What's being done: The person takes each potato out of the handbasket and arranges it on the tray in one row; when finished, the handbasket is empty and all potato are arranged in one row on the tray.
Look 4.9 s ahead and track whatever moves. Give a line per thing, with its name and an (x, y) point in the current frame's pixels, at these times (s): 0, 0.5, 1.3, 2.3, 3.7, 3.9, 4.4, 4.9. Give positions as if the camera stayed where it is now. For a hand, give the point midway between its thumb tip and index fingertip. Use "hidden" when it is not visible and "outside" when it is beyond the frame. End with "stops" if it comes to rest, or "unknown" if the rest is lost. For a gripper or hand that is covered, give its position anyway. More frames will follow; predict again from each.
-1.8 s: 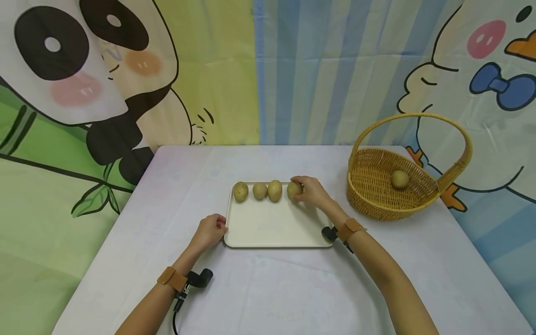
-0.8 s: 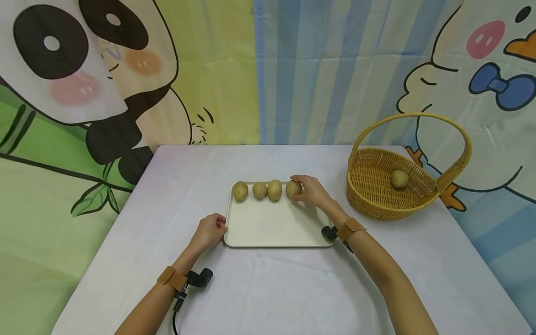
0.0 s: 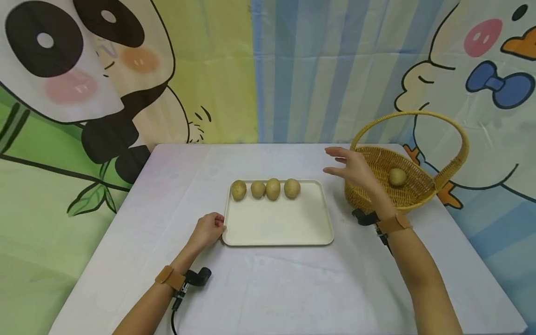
right hand: (323, 161) (360, 155) (387, 149) (394, 151) (389, 168) (387, 172) stops

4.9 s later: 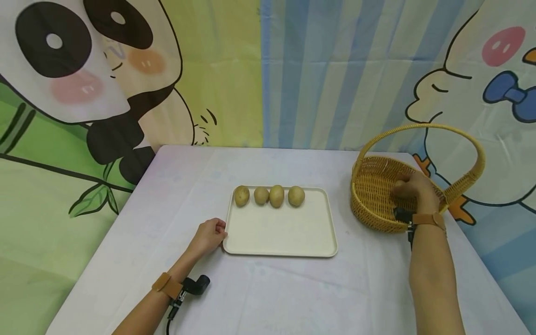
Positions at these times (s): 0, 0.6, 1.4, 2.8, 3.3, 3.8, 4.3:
yellow-brown potato: (400, 189) (400, 164) (360, 169) (315, 198) stops
right hand: (396, 184) (392, 159) (353, 168) (309, 197) stops

